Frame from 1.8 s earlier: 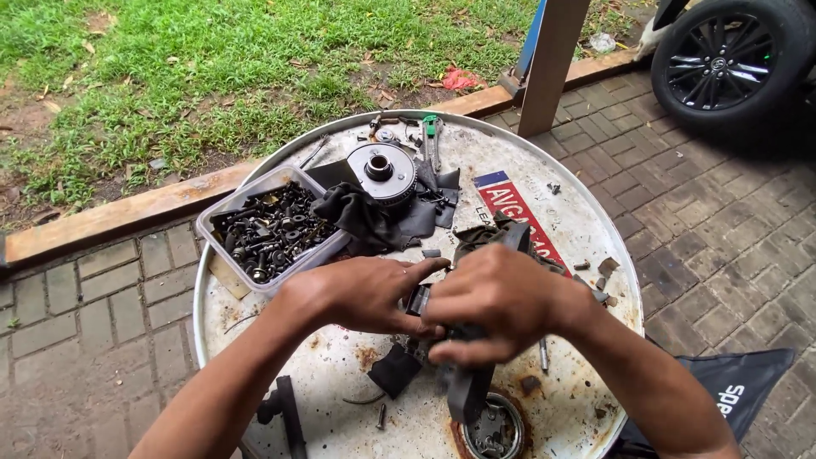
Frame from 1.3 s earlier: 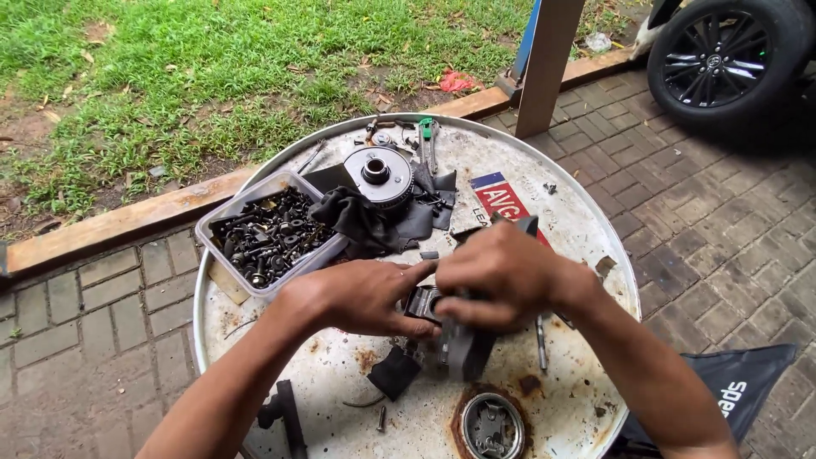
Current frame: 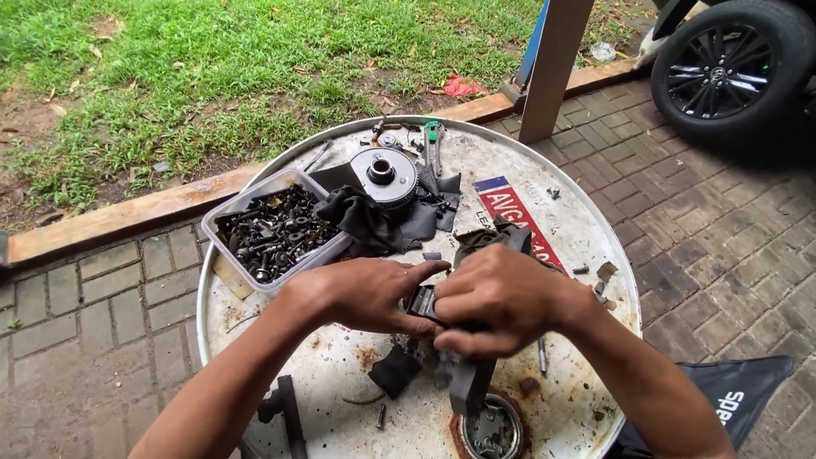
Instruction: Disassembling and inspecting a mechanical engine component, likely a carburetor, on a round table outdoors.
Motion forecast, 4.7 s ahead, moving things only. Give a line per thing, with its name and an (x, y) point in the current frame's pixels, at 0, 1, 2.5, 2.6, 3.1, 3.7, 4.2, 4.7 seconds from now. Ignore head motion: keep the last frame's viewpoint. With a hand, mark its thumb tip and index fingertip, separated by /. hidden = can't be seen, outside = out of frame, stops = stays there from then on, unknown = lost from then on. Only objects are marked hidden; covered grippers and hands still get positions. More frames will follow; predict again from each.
dark-handled wire brush: (490, 321) (496, 319) (498, 300) (493, 325) (508, 273) (493, 247) (489, 254) (487, 239)
left hand: (443, 330)/(439, 269) (442, 335)/(436, 266) (442, 335)/(429, 280) (435, 337)/(434, 266) (444, 335)/(430, 283) (459, 306)/(457, 244) (468, 279)/(464, 252) (461, 259)/(455, 234)
right hand: (440, 339)/(447, 331) (445, 336)/(471, 325) (451, 319)/(482, 303) (442, 361)/(472, 335) (461, 280)/(489, 270) (479, 211)/(463, 215) (483, 206)/(489, 244) (494, 189)/(477, 234)

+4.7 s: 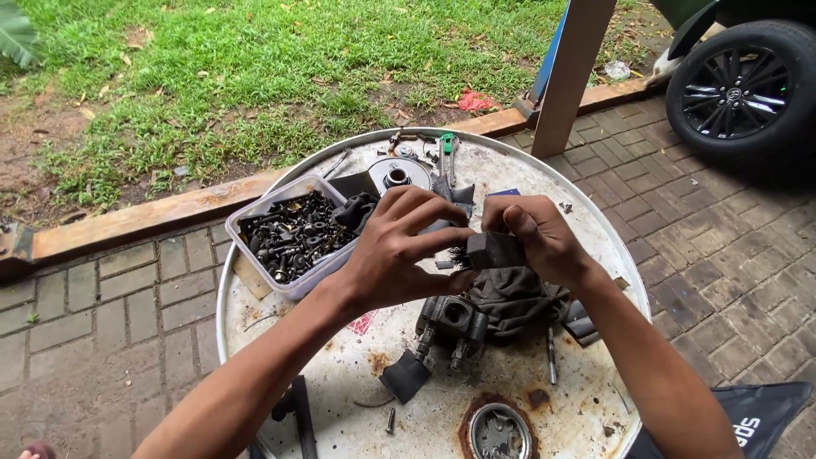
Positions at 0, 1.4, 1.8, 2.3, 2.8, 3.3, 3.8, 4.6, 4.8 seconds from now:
dark-handled wire brush: (502, 247) (506, 272) (494, 312) (491, 321) (502, 318) (497, 316) (493, 330) (507, 289) (502, 347)
left hand: (477, 266)/(472, 240) (461, 300)/(441, 295) (456, 302)/(443, 294) (458, 296)/(442, 293) (459, 305)/(447, 298) stops
right hand: (511, 199)/(492, 243) (490, 239)/(507, 249) (466, 282)/(482, 282) (460, 294)/(490, 293) (467, 288)/(495, 290) (465, 288)/(491, 287) (461, 307)/(485, 297) (481, 261)/(490, 259) (459, 323)/(473, 313)

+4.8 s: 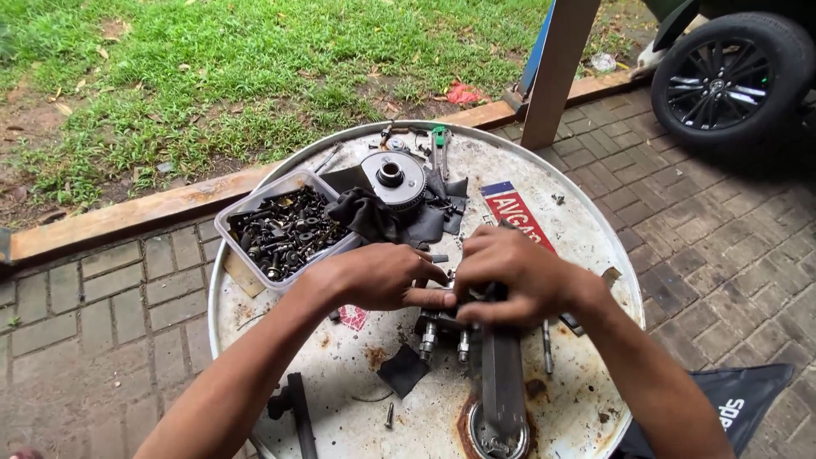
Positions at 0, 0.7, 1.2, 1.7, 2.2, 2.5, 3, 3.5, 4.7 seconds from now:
dark-handled wire brush: (501, 338) (505, 283) (503, 291) (500, 316) (499, 317) (499, 283) (500, 286) (503, 276) (505, 330)
right hand: (457, 315)/(471, 305) (476, 253)/(481, 247) (467, 258)/(463, 255) (460, 287)/(468, 282) (460, 290)/(465, 284) (472, 245)/(475, 247) (472, 245)/(474, 250) (481, 233)/(492, 247) (462, 302)/(469, 299)

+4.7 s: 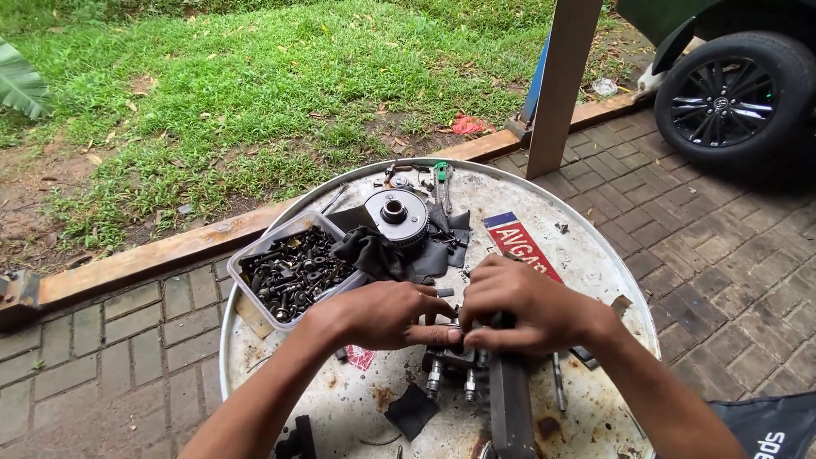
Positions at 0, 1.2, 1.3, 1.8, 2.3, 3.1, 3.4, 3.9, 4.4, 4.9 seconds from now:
dark-handled wire brush: (507, 370) (505, 331) (506, 314) (502, 344) (502, 349) (505, 363) (505, 332) (505, 355) (510, 362) (509, 343)
left hand: (459, 339)/(453, 325) (463, 335)/(453, 324) (464, 336)/(453, 325) (461, 341)/(458, 323) (462, 340)/(455, 324) (459, 342)/(437, 334) (462, 343)/(428, 341) (461, 345)/(429, 336) (459, 345)/(424, 342) (459, 346)/(430, 339)
right hand: (462, 341)/(471, 338) (477, 288)/(485, 295) (481, 270)/(492, 283) (466, 311)/(480, 317) (467, 313)/(476, 317) (465, 334)/(480, 336) (471, 295)/(491, 309) (469, 325)/(474, 332) (471, 336)/(474, 337) (472, 315)/(478, 315)

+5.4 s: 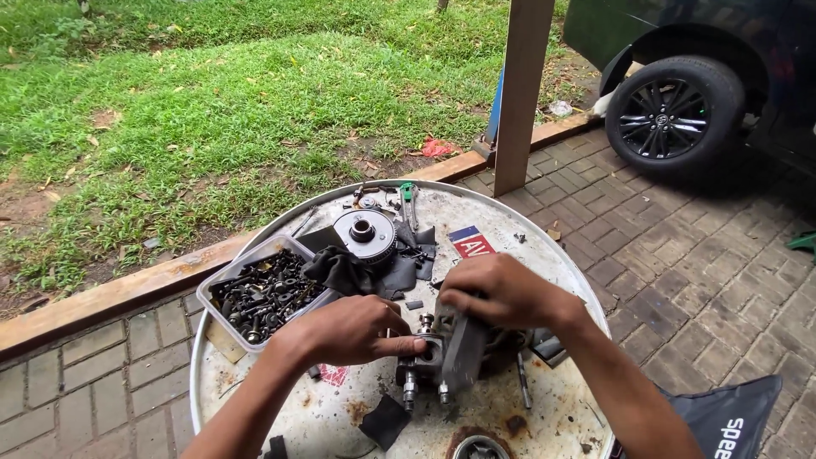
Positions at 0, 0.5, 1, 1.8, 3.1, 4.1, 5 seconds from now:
dark-handled wire brush: (471, 330) (471, 329) (470, 332) (466, 337) (459, 317) (458, 318) (457, 330)
left hand: (425, 349)/(407, 355) (426, 347)/(418, 335) (423, 348)/(418, 337) (423, 348)/(415, 339) (423, 350)/(417, 341) (428, 349)/(419, 341) (420, 349)/(411, 349)
right hand: (446, 298)/(441, 301) (445, 293)/(448, 306) (440, 305)/(438, 306) (432, 333)/(434, 327) (419, 303)/(442, 297) (416, 307)/(430, 301) (410, 324)/(420, 319)

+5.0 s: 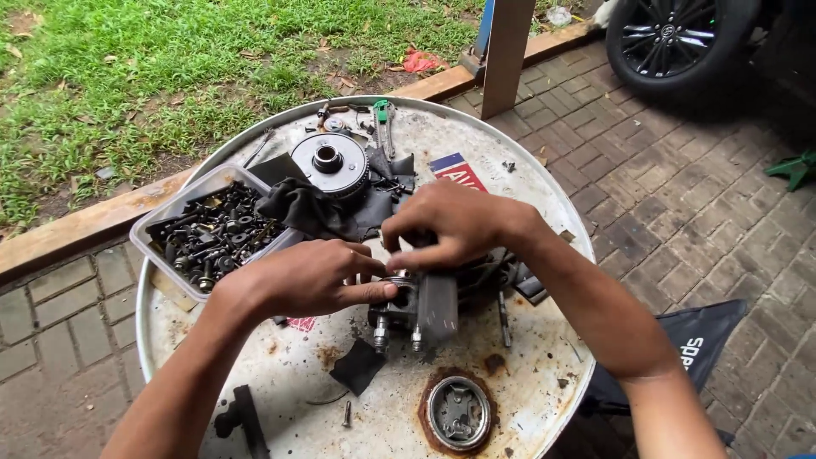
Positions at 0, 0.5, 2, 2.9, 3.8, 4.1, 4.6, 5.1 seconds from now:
dark-handled wire brush: (439, 273) (439, 291) (453, 293) (441, 273) (435, 256) (439, 261) (442, 292) (444, 302)
right hand: (385, 268)/(397, 261) (383, 294)/(389, 289) (390, 299)/(391, 300) (382, 263)/(390, 274) (393, 252)/(400, 242) (393, 263)/(403, 250) (395, 312)/(402, 287) (396, 323)/(396, 296)

